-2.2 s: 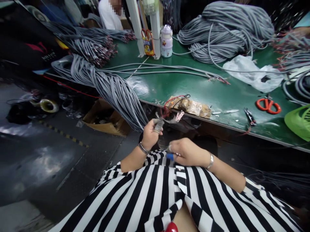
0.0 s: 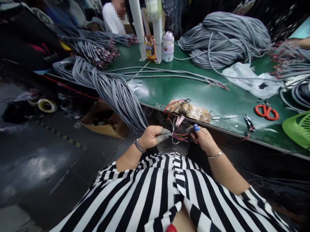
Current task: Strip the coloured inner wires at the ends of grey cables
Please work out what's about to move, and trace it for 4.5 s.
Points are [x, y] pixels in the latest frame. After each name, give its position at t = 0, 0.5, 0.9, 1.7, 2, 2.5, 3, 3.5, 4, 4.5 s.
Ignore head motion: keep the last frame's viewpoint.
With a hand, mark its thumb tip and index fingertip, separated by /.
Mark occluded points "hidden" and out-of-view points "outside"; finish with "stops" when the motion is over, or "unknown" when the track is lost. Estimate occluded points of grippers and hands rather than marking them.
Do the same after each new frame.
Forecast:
grey cable with coloured inner wires: [170, 135] [172, 127] [173, 127] [167, 146] [170, 135] [172, 130] [173, 131] [167, 145] [169, 141] [169, 140]
left hand: [168, 138]/[171, 134] [173, 129]/[173, 128] [174, 129]/[174, 129] [168, 149]/[170, 145] [169, 138]/[171, 134] [173, 132]/[173, 129] [174, 132]/[174, 130] [167, 146]/[169, 143] [168, 143]/[169, 140] [167, 142]/[169, 138]
right hand: [195, 125]/[189, 133] [183, 113]/[178, 124] [185, 112]/[180, 122] [187, 118]/[180, 127] [184, 115]/[179, 124] [184, 115]/[179, 124] [184, 113]/[177, 121] [186, 122]/[181, 127] [181, 138]/[181, 139] [181, 142]/[174, 137]

